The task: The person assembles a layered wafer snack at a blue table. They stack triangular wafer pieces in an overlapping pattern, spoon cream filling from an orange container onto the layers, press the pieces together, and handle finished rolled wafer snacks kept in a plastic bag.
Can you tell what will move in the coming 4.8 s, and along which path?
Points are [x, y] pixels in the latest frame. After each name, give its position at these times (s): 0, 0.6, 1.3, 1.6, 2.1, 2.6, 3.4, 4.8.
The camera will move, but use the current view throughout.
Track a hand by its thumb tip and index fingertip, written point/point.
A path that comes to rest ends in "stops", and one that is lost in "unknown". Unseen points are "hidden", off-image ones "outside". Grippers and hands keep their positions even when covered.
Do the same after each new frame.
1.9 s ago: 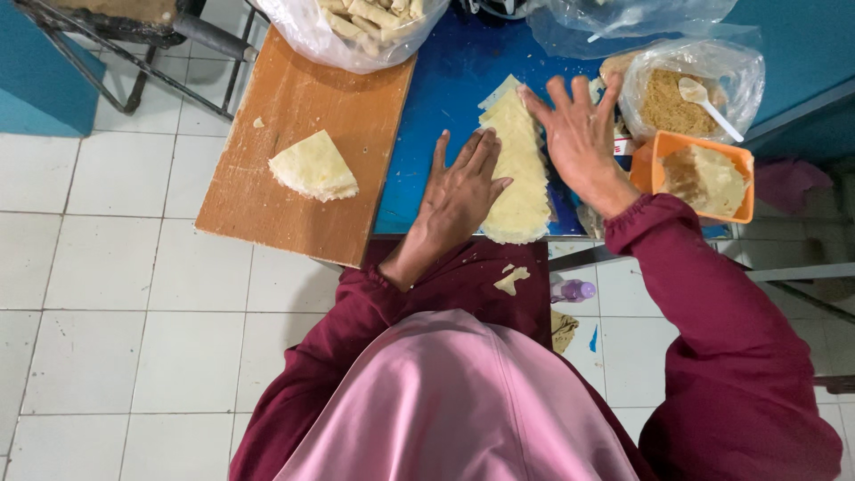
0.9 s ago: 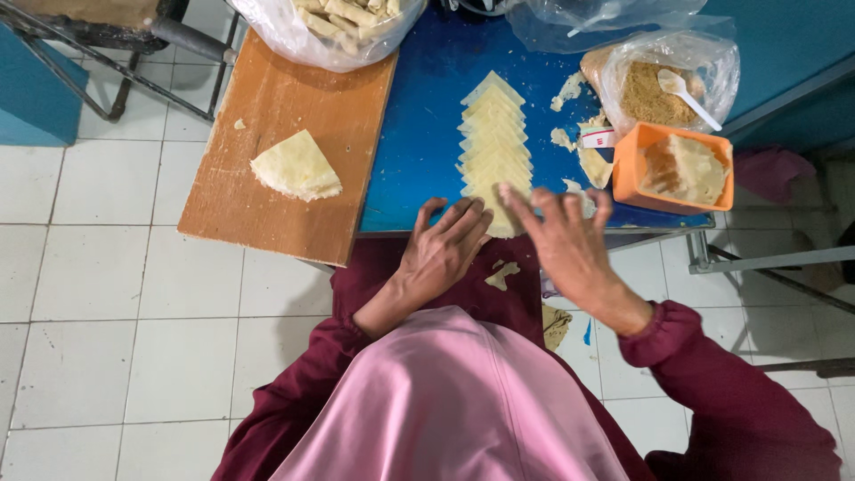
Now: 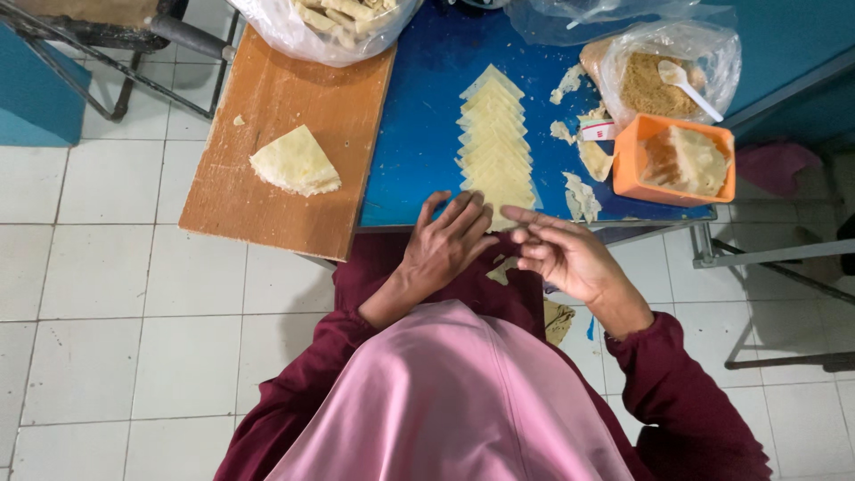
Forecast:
white plastic spoon: [687, 87] [687, 87] [686, 83] [666, 91] [651, 108] [519, 211] [679, 104] [662, 93]
left hand: [492, 237]/[488, 209] [483, 225]/[487, 205] [480, 222]/[467, 203] [476, 218]/[466, 209] [478, 222]/[472, 216] [477, 226]/[472, 207] [481, 234]/[486, 209] [486, 234]/[490, 224]
right hand: [538, 228]/[508, 213] [729, 103]/[721, 98] [698, 80]/[697, 74] [665, 85]/[665, 78] [672, 125]/[667, 109] [543, 221]/[541, 213] [699, 131]/[694, 126] [510, 233]/[513, 223]

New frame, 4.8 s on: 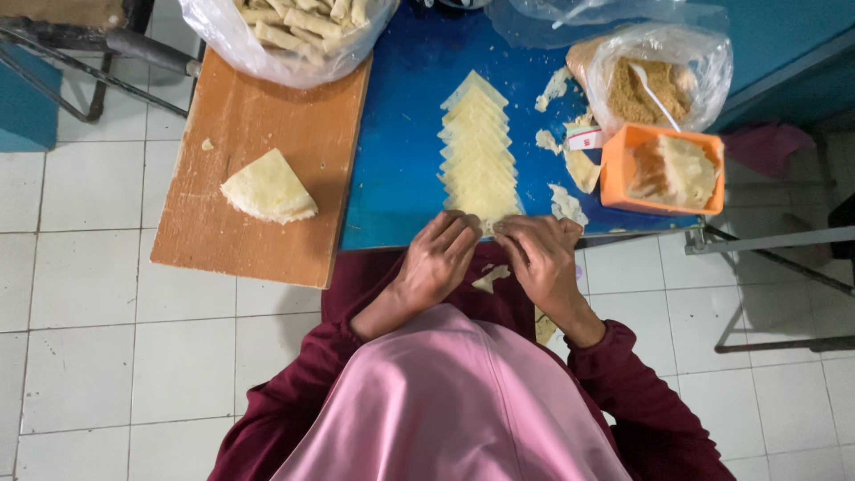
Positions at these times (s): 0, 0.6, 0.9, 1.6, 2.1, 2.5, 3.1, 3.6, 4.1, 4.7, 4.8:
white plastic spoon: [652, 95] [652, 95] [652, 95] [652, 95] [652, 95] [652, 95] [654, 93] [656, 92] [660, 108] [519, 197] [510, 207]
thin triangular pastry wrapper: [486, 223] [478, 231] [479, 224] [487, 224] [491, 218] [487, 198] hidden hidden hidden hidden hidden
left hand: [475, 239]/[479, 229] [465, 245]/[469, 236] [467, 239]/[472, 232] [481, 228]/[476, 216] [482, 223]/[478, 210] [466, 251]/[479, 227] [468, 243]/[481, 222] [463, 231]/[447, 223] [458, 229]/[452, 221] [462, 233]/[455, 222] [464, 233]/[456, 221]
right hand: [499, 236]/[502, 227] [481, 243]/[484, 232] [483, 241]/[489, 230] [489, 234]/[496, 219] [511, 230]/[503, 215] [509, 205]/[489, 173] outside [666, 96]/[661, 86] [674, 105]/[668, 95] [541, 199]/[536, 190] [529, 209]/[525, 204]

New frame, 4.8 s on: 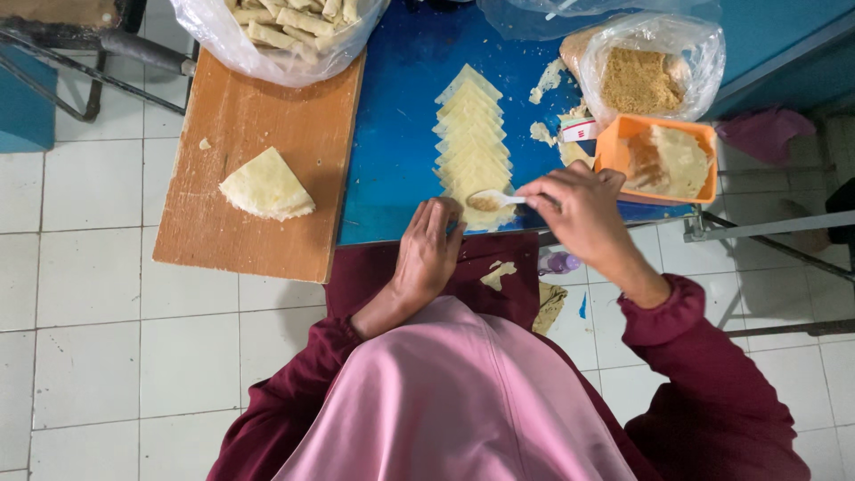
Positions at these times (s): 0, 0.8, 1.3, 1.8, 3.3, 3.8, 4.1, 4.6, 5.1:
white plastic spoon: [506, 199] [595, 133] [669, 85] stops
left hand: [462, 226]/[454, 214] [471, 234]/[468, 209] [470, 229]/[470, 212] [477, 236]/[473, 207] [469, 226]/[471, 205] [464, 207]/[470, 207] [461, 218]/[474, 197] [467, 206]/[470, 199] [475, 211]/[471, 188]
right hand: [525, 201]/[522, 196] [639, 158]/[633, 159] [537, 215]/[525, 208] [509, 230]/[501, 213] [486, 215]/[485, 209] [483, 216]/[485, 205] [484, 209]/[485, 201] [481, 212]/[487, 200] [505, 215]/[486, 193]

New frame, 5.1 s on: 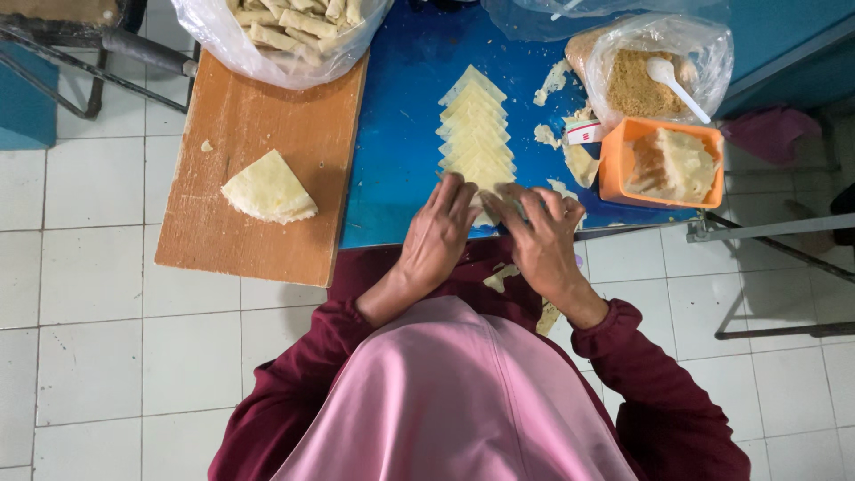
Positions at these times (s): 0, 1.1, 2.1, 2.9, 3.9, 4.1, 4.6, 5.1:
white plastic spoon: [675, 87] hidden [668, 91] [665, 91] [503, 201] [523, 191] [667, 83] [670, 92]
left hand: [477, 212]/[473, 189] [475, 237]/[491, 209] [460, 222]/[456, 205] [459, 210]/[450, 205] [464, 210]/[459, 183] [468, 208]/[463, 180] [469, 221]/[473, 193] [472, 220]/[471, 196]
right hand: [508, 216]/[489, 194] [643, 23]/[637, 18] [693, 91]/[686, 84] [693, 92]/[687, 80] [545, 201]/[537, 203] [556, 195]/[558, 192] [679, 77]/[669, 71] [532, 213]/[519, 205]

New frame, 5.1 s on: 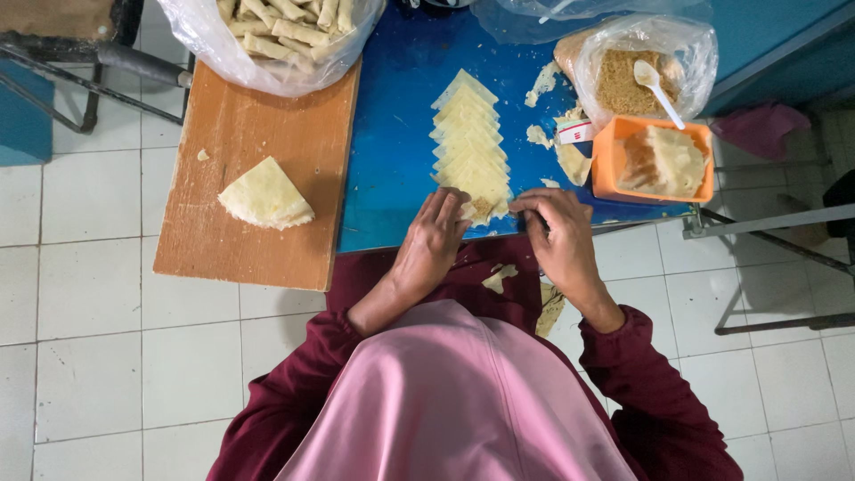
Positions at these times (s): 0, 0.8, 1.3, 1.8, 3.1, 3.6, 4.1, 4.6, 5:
thin triangular pastry wrapper: [484, 207] [478, 205] [480, 203] [476, 203] [473, 173] [462, 129] hidden hidden hidden
torn pale pastry scrap: [552, 187] [552, 187] [552, 187] [552, 187] [552, 187] [552, 187] [552, 187] [575, 182] [545, 141]
left hand: [468, 222]/[467, 198] [475, 228]/[471, 200] [461, 205]/[471, 198] [476, 212]/[473, 200] [464, 228]/[468, 198] [470, 225]/[473, 196] [472, 232]/[482, 200] [454, 219]/[458, 198] [454, 218]/[455, 201]
right hand: [527, 214]/[515, 206] [495, 207]/[500, 200] [495, 202]/[486, 194] [486, 202]/[489, 195] [510, 173]/[470, 135] [476, 129]/[463, 92] [547, 157]/[545, 153] [574, 191]/[577, 179] [589, 154]/[582, 147]

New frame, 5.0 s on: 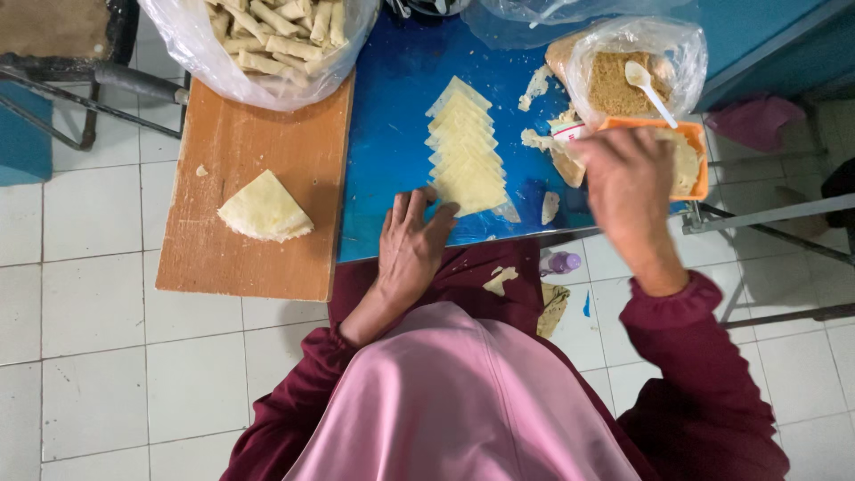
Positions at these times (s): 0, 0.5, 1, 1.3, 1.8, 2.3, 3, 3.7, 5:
white plastic spoon: [649, 91] [650, 88] [641, 96] [625, 96] [488, 184] [489, 185] [518, 165] [600, 96] [600, 96]
left hand: [452, 223]/[453, 206] [447, 214]/[437, 208] [445, 210]/[439, 209] [444, 210]/[437, 202] [448, 205]/[440, 185] [455, 202]/[443, 178] [467, 222]/[456, 187] [456, 203]/[456, 189] [452, 197]/[464, 189]
right hand: [584, 155]/[577, 148] [662, 94]/[660, 88] [658, 92]/[655, 83] [650, 101]/[642, 94] [509, 180]/[510, 175] [514, 179]/[509, 176] [544, 159]/[538, 153] [543, 182]/[534, 184] [483, 194]/[481, 187]

